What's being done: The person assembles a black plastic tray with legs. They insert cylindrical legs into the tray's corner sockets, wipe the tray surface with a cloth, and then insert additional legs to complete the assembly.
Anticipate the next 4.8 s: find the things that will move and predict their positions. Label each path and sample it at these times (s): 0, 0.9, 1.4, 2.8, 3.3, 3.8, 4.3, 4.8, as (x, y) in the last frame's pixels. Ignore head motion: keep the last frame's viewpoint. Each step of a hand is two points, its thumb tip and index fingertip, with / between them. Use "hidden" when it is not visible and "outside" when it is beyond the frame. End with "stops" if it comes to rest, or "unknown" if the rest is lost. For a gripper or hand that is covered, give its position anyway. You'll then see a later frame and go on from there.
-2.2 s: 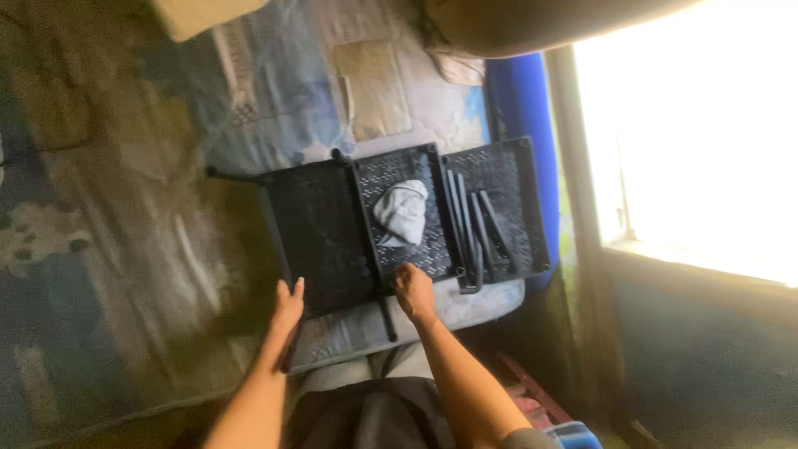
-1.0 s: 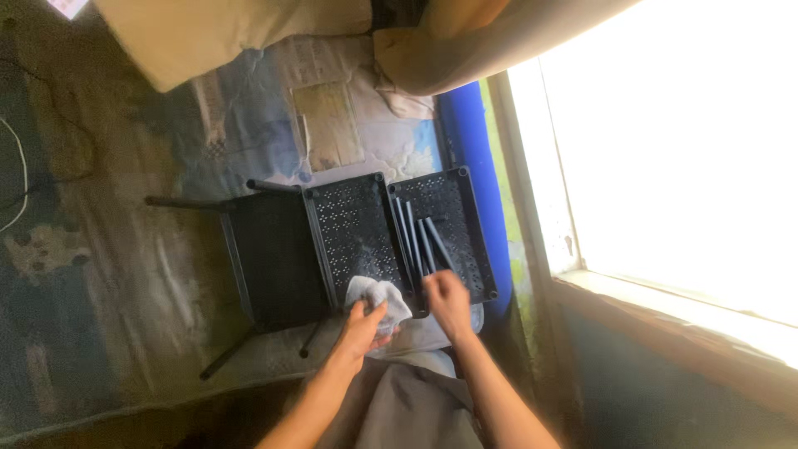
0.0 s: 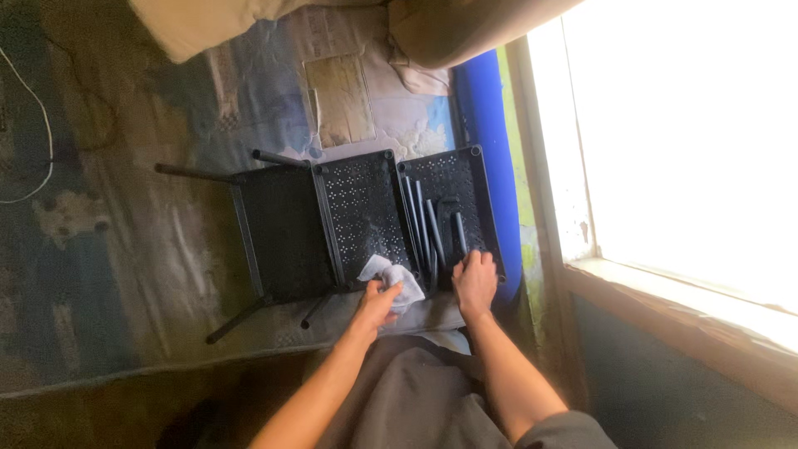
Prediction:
white cloth: (393, 281) (372, 307) (392, 291) stops
black perforated tray: (367, 222) (376, 228) (452, 207) (246, 247) (247, 246) (250, 246) (254, 242) (257, 244)
black cylindrical leg: (463, 247) (461, 268) stops
left hand: (400, 286)/(389, 286) (383, 311)/(374, 305) (395, 332)/(376, 302) (294, 336)/(308, 329) (289, 334)/(297, 326) (297, 338)/(305, 328) (304, 329)/(310, 321) (310, 331)/(320, 320)
right hand: (460, 261)/(468, 261) (416, 265)/(422, 258) (474, 271)/(487, 262) (329, 320)/(317, 316) (310, 338)/(312, 317) (313, 339)/(321, 316) (325, 320)/(323, 311) (324, 323)/(331, 313)

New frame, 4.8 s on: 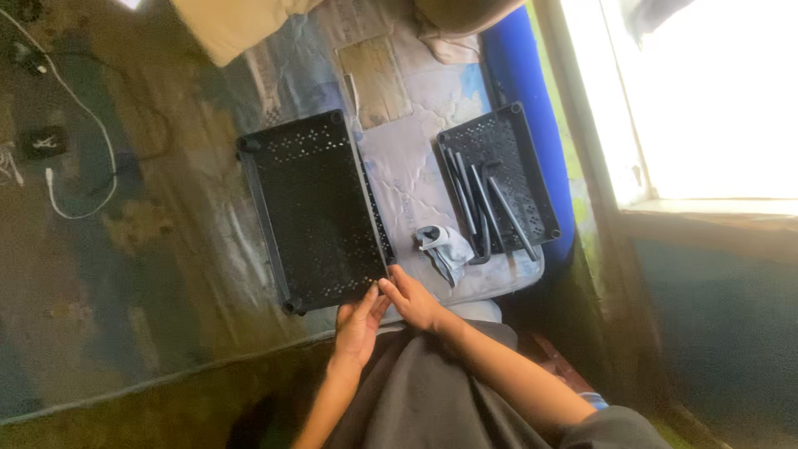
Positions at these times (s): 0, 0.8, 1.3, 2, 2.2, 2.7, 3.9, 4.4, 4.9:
black perforated tray: (313, 212) (301, 213) (307, 220) (317, 216) (315, 218) (312, 225) (337, 210) (322, 217) (370, 194)
left hand: (373, 290)/(380, 281) (361, 286)/(368, 283) (358, 285)/(370, 283) (346, 283)/(356, 274) (346, 284)/(356, 275) (348, 289)/(359, 279) (355, 283)/(375, 277) (348, 285)/(369, 274) (317, 283)/(347, 279)
right hand: (384, 284)/(388, 277) (376, 282)/(386, 281) (378, 290)/(382, 275) (384, 285)/(381, 278) (391, 280)/(381, 277) (385, 287)/(387, 274) (387, 297)/(380, 281) (380, 289)/(375, 278) (441, 266)/(433, 261)

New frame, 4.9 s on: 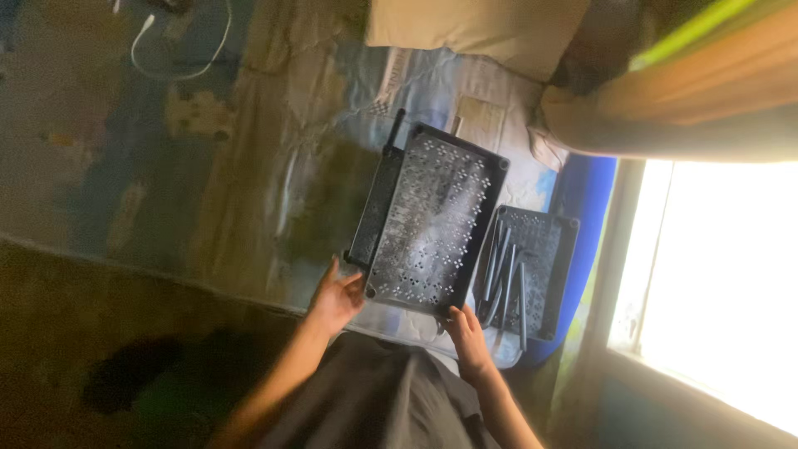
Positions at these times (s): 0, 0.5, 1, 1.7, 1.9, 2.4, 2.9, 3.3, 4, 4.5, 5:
black perforated tray: (435, 222) (427, 230) (420, 222) (425, 219) (429, 216) (409, 213) (411, 226) (433, 239) (401, 250) (395, 245) (394, 245)
black tray with legs: (393, 215) (389, 218) (388, 217) (386, 217) (388, 216) (384, 219) (382, 224) (388, 225) (393, 244) (403, 243) (400, 243)
left hand: (338, 263)/(362, 276) (382, 269)/(386, 275) (384, 270)/(393, 273) (387, 272)/(399, 275) (387, 274)/(401, 273) (372, 274)/(380, 282) (383, 301)/(382, 294) (369, 287)/(367, 299) (386, 174)/(394, 180) (401, 178)/(410, 185) (404, 178)/(412, 184)
right hand: (459, 313)/(449, 305) (369, 309)/(357, 287) (370, 300)/(367, 278) (372, 294)/(378, 288) (376, 289)/(382, 280) (352, 287)/(363, 284) (347, 296)/(357, 291) (385, 193)/(393, 175) (364, 184)/(378, 175) (365, 189)/(373, 171) (364, 188)/(367, 168)

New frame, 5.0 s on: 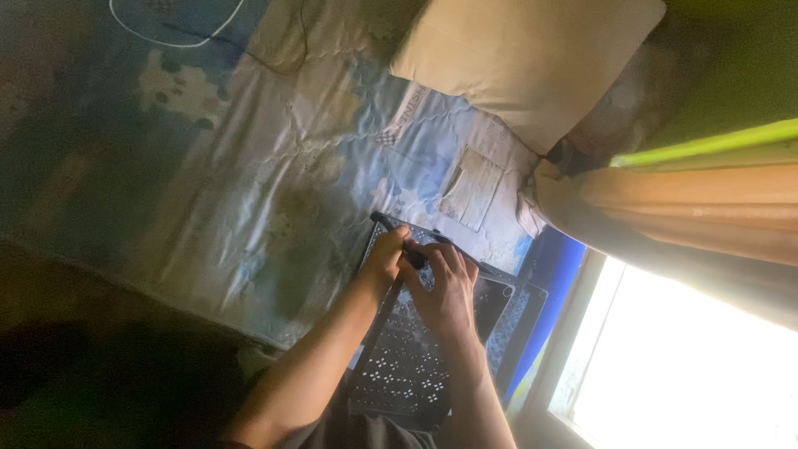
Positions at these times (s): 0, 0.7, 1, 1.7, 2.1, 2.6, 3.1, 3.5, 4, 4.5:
black perforated tray: (426, 343) (419, 332) (401, 312) (396, 295) (392, 299) (395, 330) (386, 338) (390, 346) (360, 339) (362, 334)
black tray with legs: (387, 293) (379, 290) (384, 293) (398, 302) (408, 308) (441, 327) (434, 328) (436, 333) (413, 327) (418, 330)
left hand: (406, 225)/(411, 231) (398, 223)/(402, 227) (372, 204)/(381, 219) (350, 363)/(322, 366) (333, 340)/(315, 339) (477, 250)/(459, 245) (474, 270)/(457, 272) (476, 275)/(450, 276) (487, 271)/(460, 273) (492, 249)/(467, 270)
right hand: (402, 266)/(411, 244) (412, 247)/(421, 233) (471, 321)/(485, 311) (420, 375)/(404, 374) (415, 396)/(410, 382) (383, 426)/(377, 425) (443, 260)/(432, 264) (451, 267)/(437, 269) (420, 260)/(415, 260) (414, 261)/(410, 264)

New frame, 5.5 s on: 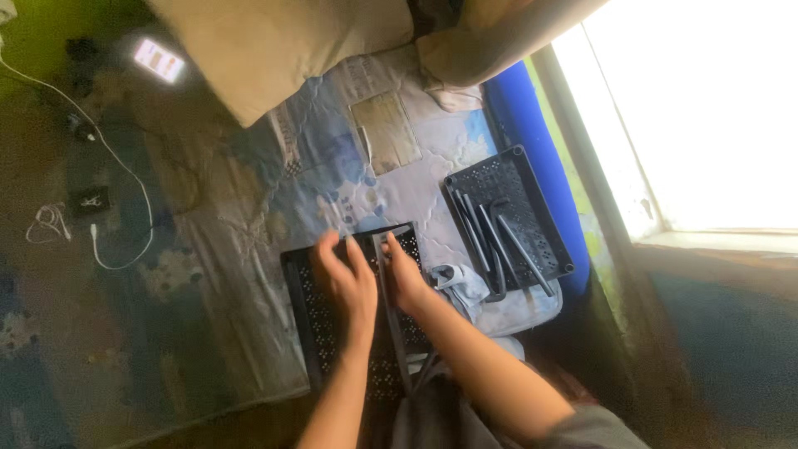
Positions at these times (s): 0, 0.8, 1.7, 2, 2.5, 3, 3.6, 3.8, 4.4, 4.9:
black perforated tray: (343, 327) (318, 232) (323, 236) (317, 237) (325, 236) (341, 246) (350, 233) (346, 239) (354, 240) (348, 238)
black tray with legs: (397, 294) (347, 235) (350, 234) (352, 234) (351, 234) (370, 235) stops
left hand: (351, 243)/(334, 235) (356, 314)/(359, 308) (393, 266)/(357, 259) (389, 269)/(355, 258) (396, 271)/(352, 256) (333, 319)/(297, 312) (326, 295)/(301, 293) (313, 294)/(312, 301) (335, 296)/(333, 300) (303, 332)/(316, 319)
right hand: (390, 239)/(372, 251) (350, 203)/(357, 211) (392, 267)/(367, 273) (387, 266)/(367, 266) (395, 267)/(368, 269) (386, 386)/(373, 369) outside/(327, 418) (349, 401)/(343, 358) (420, 267)/(421, 242) (508, 265)/(516, 254)

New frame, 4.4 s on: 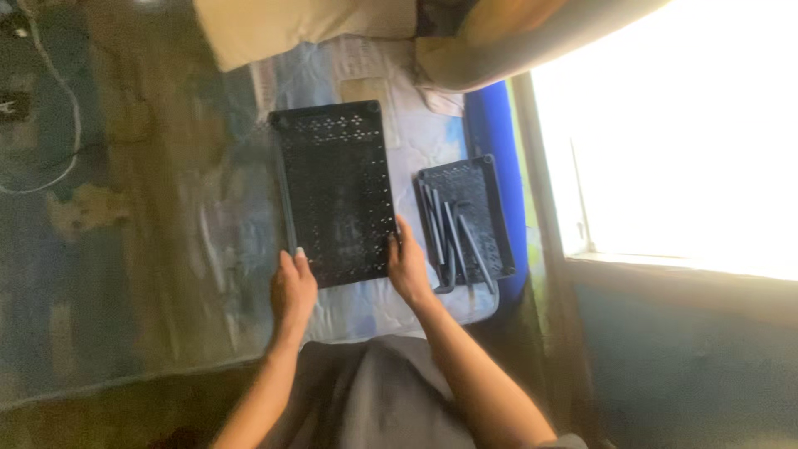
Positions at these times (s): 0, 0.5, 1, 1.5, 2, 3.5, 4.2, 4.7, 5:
white cloth: (419, 279) (419, 279) (402, 265) (429, 245) (308, 240) (352, 169) (319, 136) (357, 151) (333, 245)
left hand: (301, 248)/(295, 256) (258, 279)/(271, 275) (339, 305)/(338, 306) (343, 289)/(355, 284) (271, 285)/(288, 273) (300, 230)/(281, 183) (287, 211)/(284, 206) (279, 207)/(282, 203) (283, 203)/(286, 199)
right hand: (391, 236)/(397, 213) (463, 263)/(471, 255) (412, 280)/(411, 270) (424, 261)/(422, 250) (300, 297)/(294, 287) (328, 211)/(346, 174) (305, 163)/(317, 124) (336, 195)/(342, 161) (324, 281)/(311, 261)

